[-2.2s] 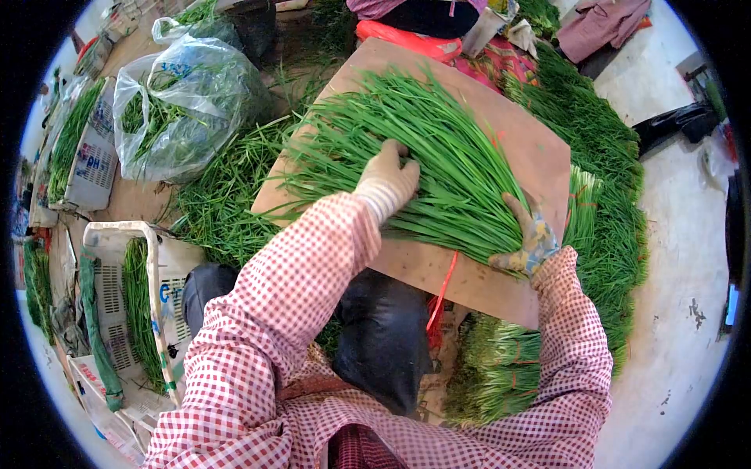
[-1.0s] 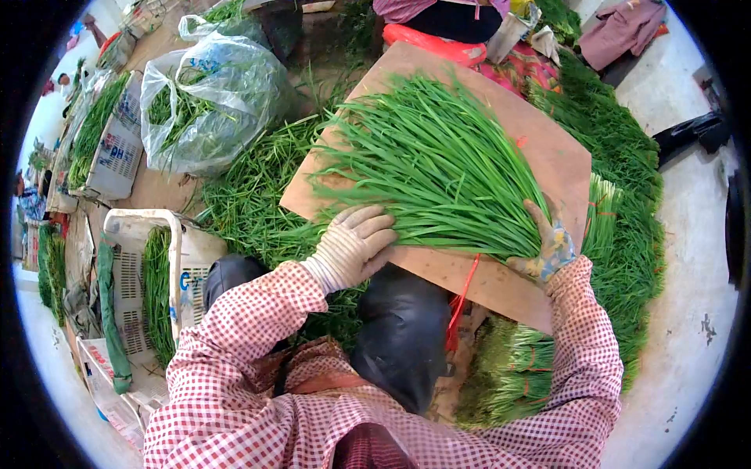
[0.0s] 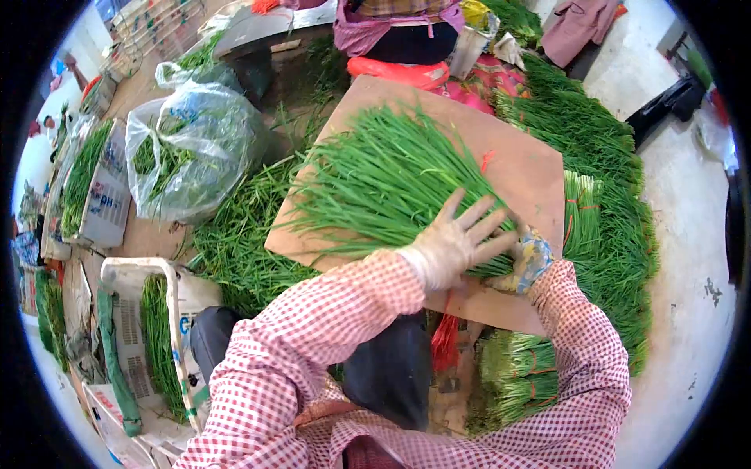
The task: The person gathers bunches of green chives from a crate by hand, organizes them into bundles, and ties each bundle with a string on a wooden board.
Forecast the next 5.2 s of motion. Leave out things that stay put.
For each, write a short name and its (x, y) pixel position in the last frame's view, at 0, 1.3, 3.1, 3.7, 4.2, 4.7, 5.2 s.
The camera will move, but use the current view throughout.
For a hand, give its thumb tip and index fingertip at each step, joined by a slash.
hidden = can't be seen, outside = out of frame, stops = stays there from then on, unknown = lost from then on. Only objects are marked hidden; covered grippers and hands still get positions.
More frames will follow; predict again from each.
large bundle of green chives: (399, 190) (413, 197) (401, 204) (408, 200) (423, 208) (406, 203) (414, 198)
left hand: (462, 282)/(512, 236) (472, 266)/(496, 204) (269, 153)/(274, 149) (298, 108)/(292, 110) (383, 128)/(387, 123) (186, 147)/(182, 139) (404, 230)/(400, 219)
right hand: (495, 280)/(493, 222) (497, 275)/(508, 210) stops

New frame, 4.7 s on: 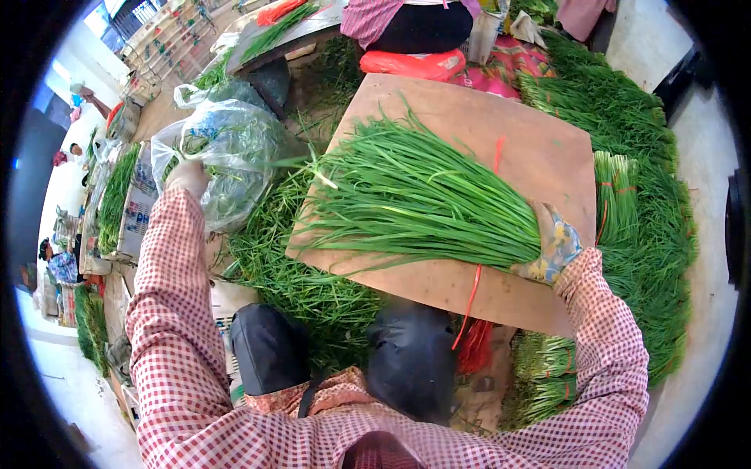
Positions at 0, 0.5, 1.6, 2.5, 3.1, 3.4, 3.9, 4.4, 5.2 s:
large bundle of green chives: (422, 202) (428, 196) (437, 194) (430, 194) (439, 201) (441, 205) (450, 202) (443, 203) (432, 203)
red plastic string: (476, 281) (476, 281) (476, 281) (470, 288) (511, 220) (511, 231) (508, 225) (544, 245) (523, 232)
left hand: (205, 166)/(202, 159) (419, 230)/(416, 219) (500, 265)/(537, 190) (498, 270)/(509, 201) (496, 267)/(514, 200) (497, 267)/(521, 204) (497, 270)/(523, 201) (499, 268)/(516, 202) (499, 269)/(511, 204)
right hand: (520, 269)/(532, 200) (520, 267)/(530, 200) (520, 275)/(531, 203) (493, 169)/(502, 147) (507, 227)/(509, 212) (503, 288)/(502, 267) (461, 315)/(459, 301) (537, 262)/(546, 242) (537, 243)/(533, 194)

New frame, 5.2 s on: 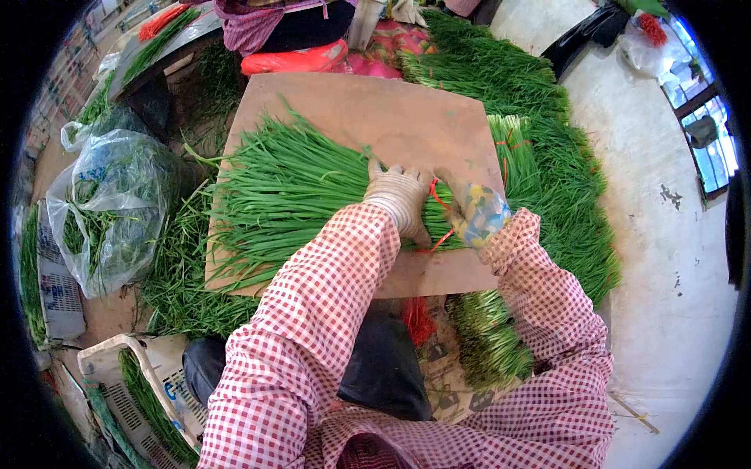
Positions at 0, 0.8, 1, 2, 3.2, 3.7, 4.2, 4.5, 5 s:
large bundle of green chives: (340, 197) (341, 194) (341, 193) (343, 195) (365, 205) (382, 229) (367, 200) (384, 222) (502, 168)
red plastic string: (439, 205) (440, 203) (442, 207) (435, 205) (434, 222) (464, 259) (429, 231) (440, 262) (424, 249)
left hand: (424, 245)/(419, 181) (423, 243)/(420, 183) (422, 245)/(421, 184) (421, 245)/(421, 179) (422, 234)/(426, 239) (439, 244)/(439, 252) (416, 265)/(419, 270) (431, 292)/(437, 277) (461, 240)/(447, 184)
right hand: (455, 212)/(442, 168) (458, 209)/(435, 168) (460, 207)/(436, 170) (436, 170)/(434, 172) (439, 279)/(439, 284) (481, 256)/(475, 234) (429, 255)/(427, 195) (423, 285)/(416, 246) (429, 255)/(443, 191)

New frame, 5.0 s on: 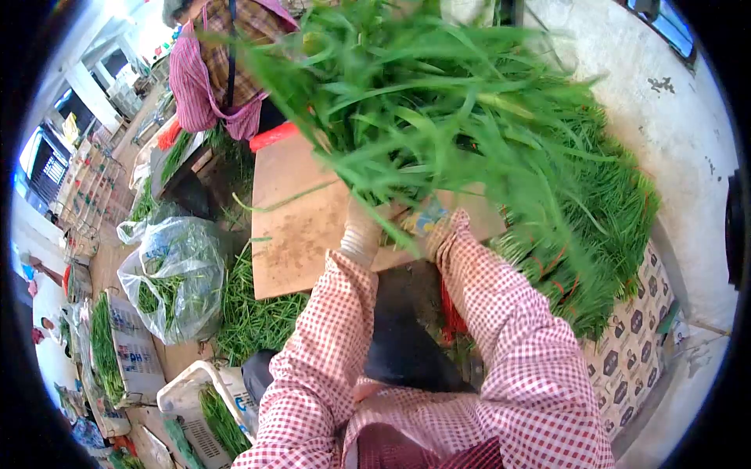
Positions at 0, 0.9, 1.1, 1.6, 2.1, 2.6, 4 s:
large bundle of green chives: (411, 135) (314, 232) (313, 239) (310, 240) (334, 229) (341, 223) (330, 234)
red plastic string: (391, 219) (371, 212) (373, 215) (373, 214) (370, 203) (368, 197) (391, 230)
left hand: (401, 197)/(380, 165) (367, 237)/(343, 181) (370, 245)/(344, 200) (370, 247)/(353, 189) (366, 226)/(371, 190) (362, 211)/(367, 183) (384, 233)/(372, 195)
right hand: (384, 217)/(381, 171) (397, 233)/(374, 183) (399, 222)/(372, 176) (390, 221)/(377, 203) (379, 229)/(387, 209) (378, 227)/(387, 218) (382, 182)/(381, 192)

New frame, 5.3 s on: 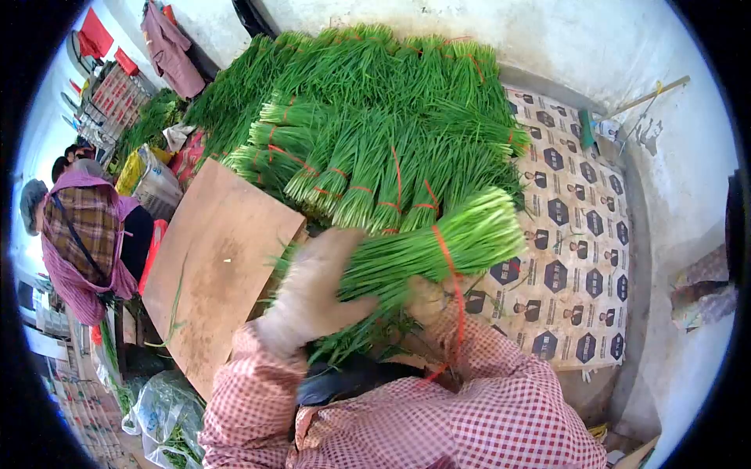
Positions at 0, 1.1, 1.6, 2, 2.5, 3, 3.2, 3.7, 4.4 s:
large bundle of green chives: (399, 264) (443, 196) (443, 196) (443, 196) (443, 196) (443, 196) (443, 196) hidden hidden
red plastic string: (449, 260) (452, 212) (452, 212) (452, 212) (452, 212) hidden hidden hidden hidden
red plastic string: hidden hidden hidden hidden hidden hidden (300, 313) (231, 289) (242, 307)
left hand: (367, 307)/(357, 234) (284, 264)/(272, 224) (282, 263)/(273, 225) (286, 260)/(274, 224) (286, 257)/(272, 226) (292, 260)/(274, 227) (257, 273)/(237, 249) (198, 394)/(204, 403) outside
right hand: (410, 279)/(397, 257) (435, 322)/(437, 320) (388, 308)/(393, 301) (389, 299)/(392, 289) (389, 298)/(393, 288) (383, 323)/(383, 314) (303, 299)/(304, 288) (186, 249)/(187, 243) (197, 303)/(179, 288)

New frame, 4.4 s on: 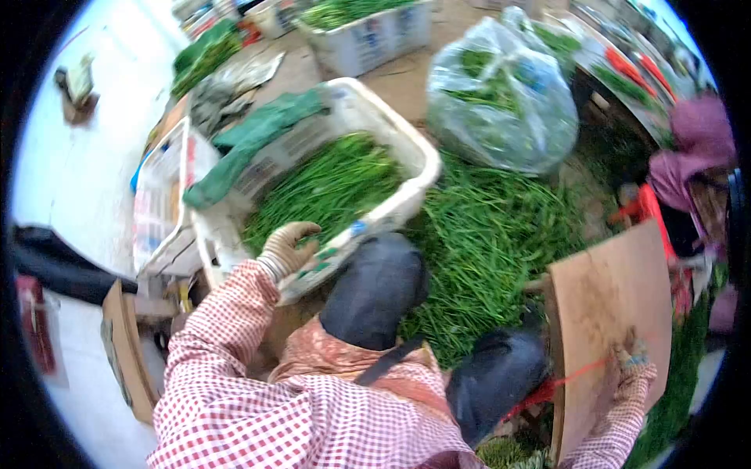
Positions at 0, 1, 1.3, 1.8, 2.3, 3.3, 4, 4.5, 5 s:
handful of untrimmed chives: hidden hidden hidden (358, 174) (351, 168) (347, 158) (310, 162) (338, 154) (340, 170)
left hand: (317, 244)/(316, 224) (369, 193)/(357, 160) (368, 192)/(361, 162) (357, 186)/(358, 167) (348, 175)/(336, 157) (348, 172)/(339, 142) (316, 161)/(311, 146) (331, 156)/(345, 157) (337, 169)/(345, 166)
right hand: (615, 340)/(636, 319) (388, 185)/(388, 174) (388, 185)/(387, 173) (388, 185)/(387, 173) (386, 180)/(390, 174) (369, 134)/(360, 141) (374, 139)/(379, 139) (316, 163)/(334, 129) (325, 161)/(340, 148)

